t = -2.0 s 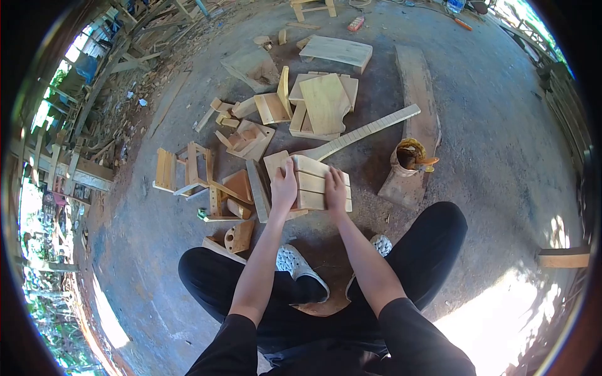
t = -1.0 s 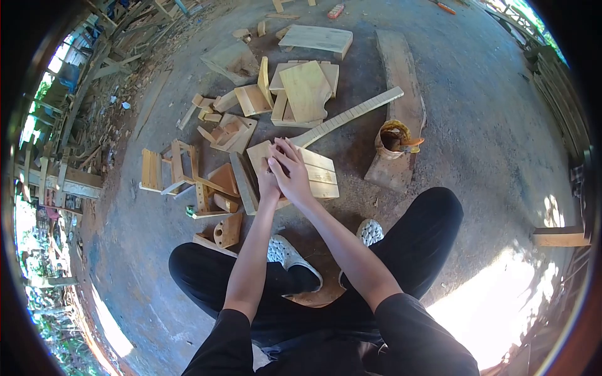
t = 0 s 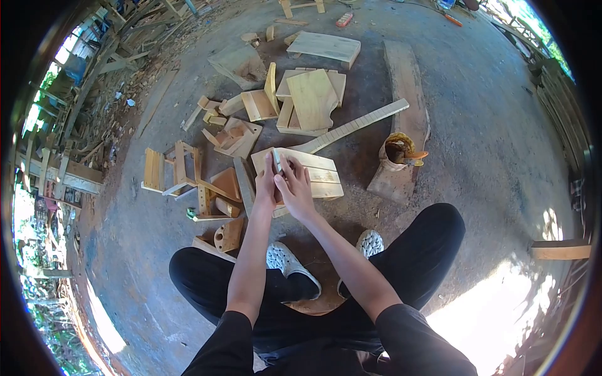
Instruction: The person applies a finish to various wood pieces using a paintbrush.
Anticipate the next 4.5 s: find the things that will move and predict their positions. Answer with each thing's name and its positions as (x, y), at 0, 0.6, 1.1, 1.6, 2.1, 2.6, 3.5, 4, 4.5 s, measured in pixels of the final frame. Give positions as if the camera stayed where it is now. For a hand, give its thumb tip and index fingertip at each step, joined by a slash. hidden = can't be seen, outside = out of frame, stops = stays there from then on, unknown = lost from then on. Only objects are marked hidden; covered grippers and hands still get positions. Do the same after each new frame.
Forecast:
left hand: (265, 154)/(282, 164) (275, 147)/(279, 163) (273, 149)/(282, 164) (272, 150)/(280, 163) (268, 152)/(276, 165) (274, 148)/(278, 160) (269, 150)/(272, 165) (267, 151)/(282, 163) (277, 147)/(286, 163)
right hand: (277, 179)/(282, 158) (294, 170)/(300, 151) (291, 169)/(293, 152) (290, 170)/(291, 155) (286, 172)/(288, 157) (307, 173)/(313, 162) (311, 180)/(313, 166) (278, 183)/(277, 163) (286, 180)/(286, 159)

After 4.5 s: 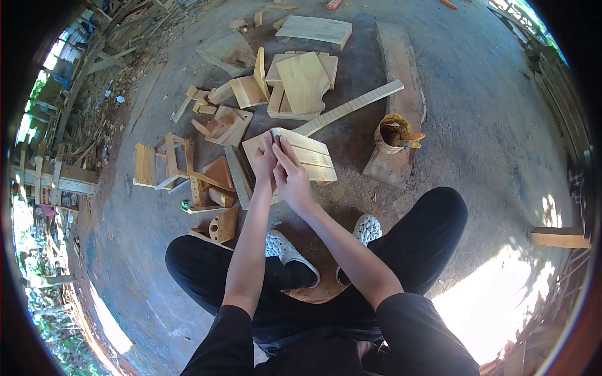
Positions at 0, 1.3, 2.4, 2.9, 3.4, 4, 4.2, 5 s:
small slatted wooden stool: (299, 158) (296, 159) (295, 163) (296, 163) (295, 165) (291, 163) (282, 165) (282, 170)
left hand: (267, 133)/(278, 149) (260, 135)/(265, 149) (278, 133)/(276, 146) (283, 134)/(277, 147) (273, 136)/(271, 148) (265, 141)/(269, 152) (262, 141)/(265, 156) (252, 149)/(257, 162)
right hand: (277, 167)/(276, 145) (304, 162)/(303, 147) (303, 150)/(307, 136) (307, 144)/(310, 138) (309, 157)/(313, 148) (307, 155)/(309, 152) (284, 146)/(286, 136) (279, 153)/(283, 143)

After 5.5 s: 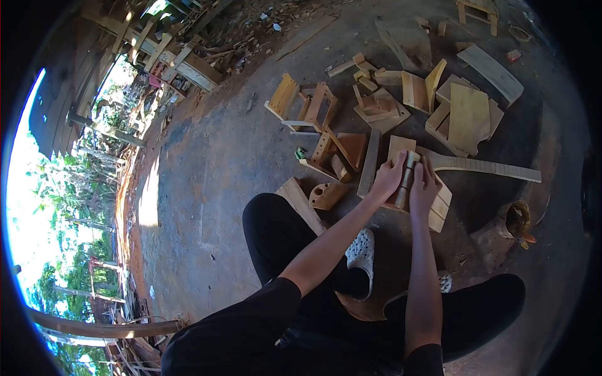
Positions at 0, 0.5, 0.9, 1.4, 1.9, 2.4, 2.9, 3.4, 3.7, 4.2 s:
small slatted wooden stool: (416, 186) (417, 187) (420, 187) (423, 188) (414, 188) (423, 193) (449, 187) (459, 175) (459, 181) (445, 200)
left hand: (404, 150)/(399, 167) (407, 150)/(401, 167) (414, 151)/(404, 164) (425, 153)/(405, 148) (416, 165)/(400, 148) (422, 167)/(410, 152) (456, 178)/(453, 143) (412, 192)/(427, 153) (427, 215)/(428, 199) (443, 222)/(437, 211)
right hand: (422, 169)/(426, 162) (428, 170)/(434, 163) (443, 183)/(446, 180) (445, 190)/(448, 187) (438, 188)/(444, 187) (447, 195)/(450, 196) (472, 203)/(464, 199) (514, 199)/(507, 190) (525, 188)/(517, 170) (491, 171)/(482, 170)

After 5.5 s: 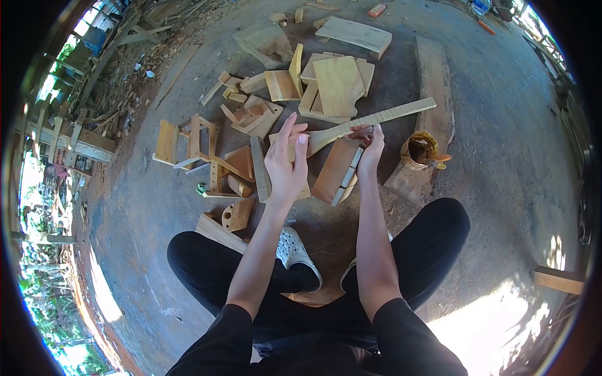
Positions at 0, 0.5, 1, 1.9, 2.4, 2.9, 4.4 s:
small slatted wooden stool: (339, 172) (334, 173) (334, 172) (328, 165) (316, 161) stops
left hand: (303, 137)/(293, 115) (295, 138)/(301, 116) (309, 136)/(274, 107) (308, 143)/(315, 161) (287, 138)/(295, 147) (284, 140)/(293, 154) (270, 139)/(287, 149)
right hand: (378, 126)/(357, 128) (372, 124)/(353, 126) (370, 123)/(351, 127) (371, 129)/(353, 122) (323, 144)/(330, 139) (317, 143)/(323, 137) (311, 160)/(317, 153)

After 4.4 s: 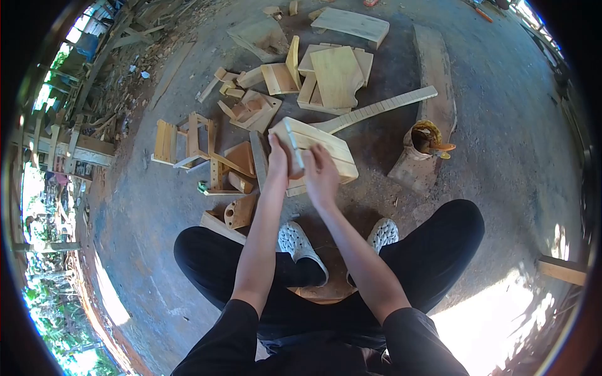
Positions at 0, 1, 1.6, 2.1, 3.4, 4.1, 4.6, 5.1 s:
small slatted wooden stool: (313, 152) (327, 143) (327, 135) (341, 134) (348, 145) (341, 136) (348, 143) (350, 146)
left hand: (270, 133)/(287, 143) (296, 112)/(298, 131) (239, 196)/(237, 188) (221, 200)/(221, 193) (339, 157)/(317, 128) (348, 156)/(314, 138) (346, 168)/(327, 149) (350, 169)/(326, 149)
right hand: (313, 153)/(319, 146) (320, 147)/(337, 137) (334, 151)/(348, 140) (348, 148)/(358, 140) (388, 119)/(375, 123) (344, 142)/(367, 111) (324, 162)/(335, 134) (348, 135)/(358, 113)

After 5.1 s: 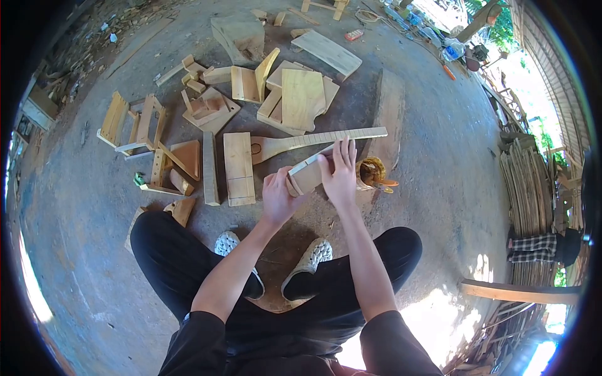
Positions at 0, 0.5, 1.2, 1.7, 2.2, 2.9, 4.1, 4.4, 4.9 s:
right hand: (317, 160)/(331, 142) (298, 188)/(302, 165) (298, 191)/(300, 171) (311, 164)/(317, 154) (298, 189)/(297, 174) (316, 163)/(322, 148) (302, 174)/(306, 159) stops

